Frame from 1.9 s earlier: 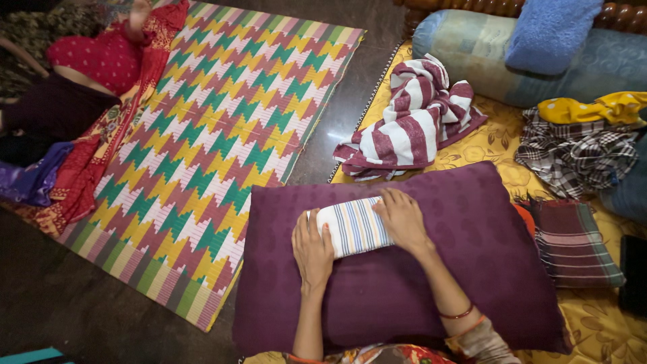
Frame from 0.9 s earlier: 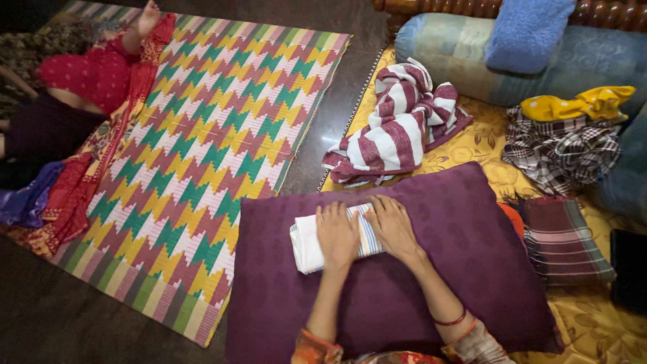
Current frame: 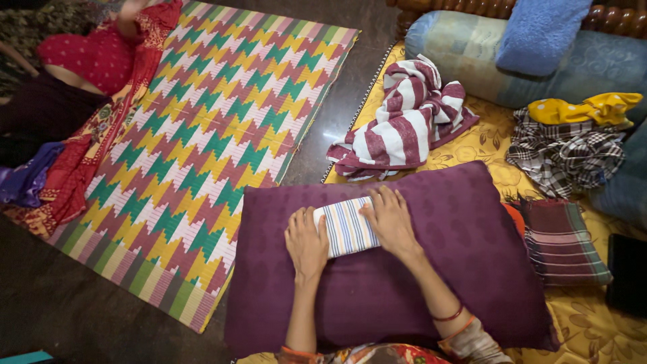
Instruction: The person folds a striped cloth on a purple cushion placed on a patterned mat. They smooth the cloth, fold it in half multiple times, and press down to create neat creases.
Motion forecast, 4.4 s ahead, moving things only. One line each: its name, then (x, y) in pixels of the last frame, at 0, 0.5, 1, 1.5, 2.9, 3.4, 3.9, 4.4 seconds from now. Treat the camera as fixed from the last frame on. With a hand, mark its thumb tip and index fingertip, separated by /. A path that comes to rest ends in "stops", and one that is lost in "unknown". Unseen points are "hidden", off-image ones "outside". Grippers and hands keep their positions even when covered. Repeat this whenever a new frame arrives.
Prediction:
right hand: (363, 208)/(371, 192) (333, 225)/(340, 200) (334, 226)/(339, 201) (333, 225)/(338, 200) (331, 239)/(344, 207) (343, 227)/(344, 202) (364, 213)/(374, 194) (372, 218)/(378, 191)

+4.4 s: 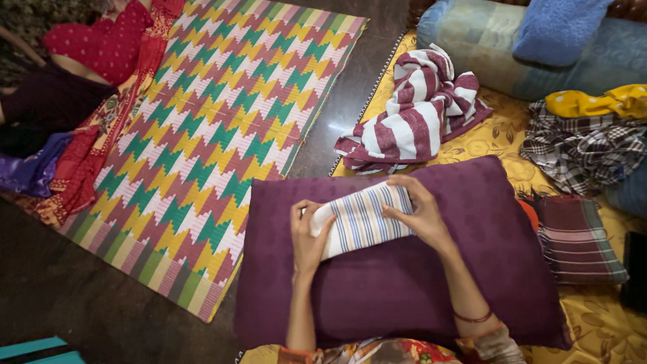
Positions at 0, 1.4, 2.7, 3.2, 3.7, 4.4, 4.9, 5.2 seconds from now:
left hand: (333, 218)/(321, 206) (340, 263)/(339, 244) (357, 224)/(350, 203) (346, 221)/(332, 204) (333, 214)/(318, 202) (379, 209)/(366, 195) (370, 213)/(351, 199) (370, 213)/(352, 199)
right hand: (383, 210)/(389, 183) (412, 239)/(390, 215) (339, 226)/(346, 194) (372, 207)/(374, 190) (382, 201)/(383, 190) stops

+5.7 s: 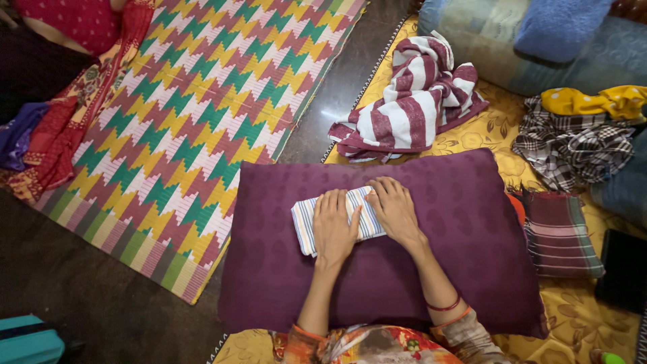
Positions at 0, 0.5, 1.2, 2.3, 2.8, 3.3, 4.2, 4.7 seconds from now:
left hand: (360, 206)/(343, 191) (360, 207)/(342, 191) (360, 208)/(343, 192) (372, 210)/(358, 189) (364, 210)/(349, 192) stops
right hand: (369, 196)/(370, 184) (369, 196)/(369, 184) (369, 197)/(370, 186) (371, 196)/(372, 185) (369, 197)/(371, 185) (366, 198)/(371, 184) (366, 199)/(369, 185) (346, 223)/(342, 194)

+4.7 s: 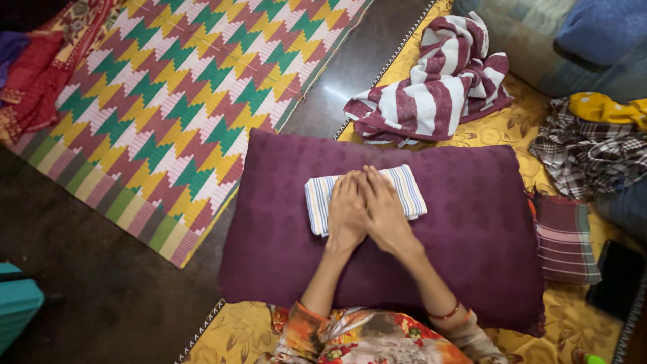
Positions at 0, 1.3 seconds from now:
left hand: (371, 198)/(364, 174) (334, 223)/(321, 195)
right hand: (360, 203)/(360, 173) (391, 202)/(396, 174)

